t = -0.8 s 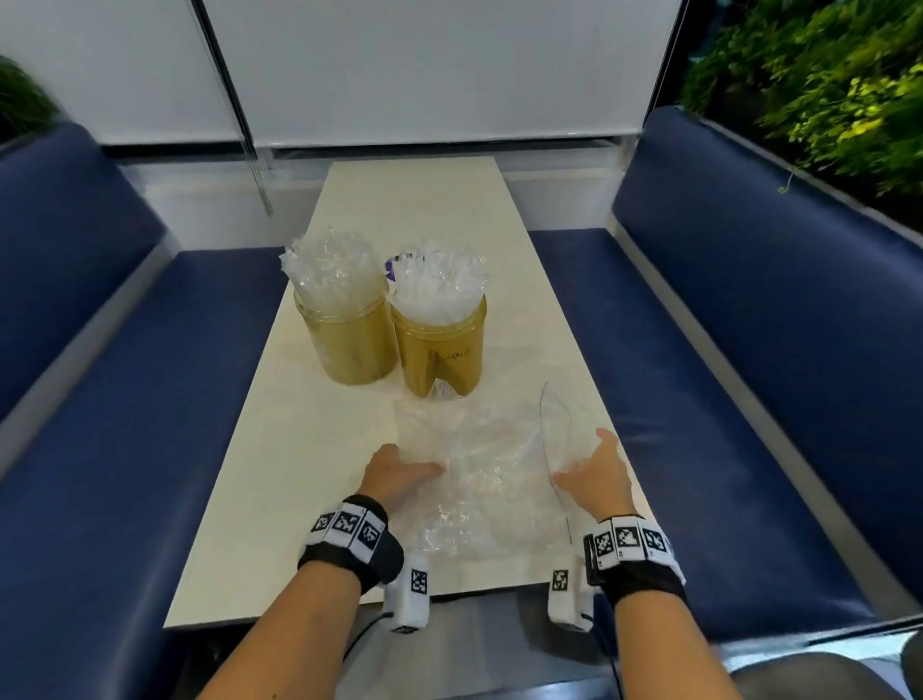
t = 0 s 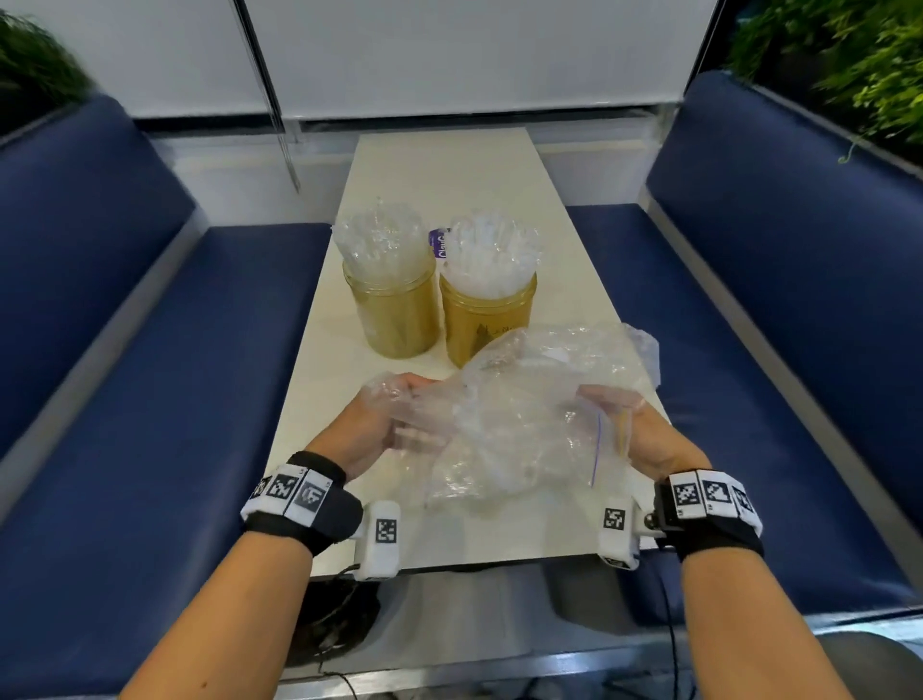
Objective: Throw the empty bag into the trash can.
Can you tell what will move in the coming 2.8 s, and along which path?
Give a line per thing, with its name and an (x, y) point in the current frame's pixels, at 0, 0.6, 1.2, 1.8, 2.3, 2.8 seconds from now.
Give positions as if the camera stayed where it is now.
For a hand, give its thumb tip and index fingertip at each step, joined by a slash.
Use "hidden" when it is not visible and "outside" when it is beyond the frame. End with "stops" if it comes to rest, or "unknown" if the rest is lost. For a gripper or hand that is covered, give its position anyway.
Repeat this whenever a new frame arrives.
clear empty plastic bag: (519, 414) (507, 430) (427, 429) (432, 422) (404, 417) hidden
left hand: (433, 403)/(450, 390) (496, 475)/(483, 367) (399, 392)/(413, 388) (382, 427)/(376, 424) (346, 404)/(356, 394) unknown
right hand: (573, 406)/(562, 396) (513, 396)/(510, 393) (439, 507)/(419, 368) (481, 427)/(476, 414) (446, 462)/(457, 399) unknown

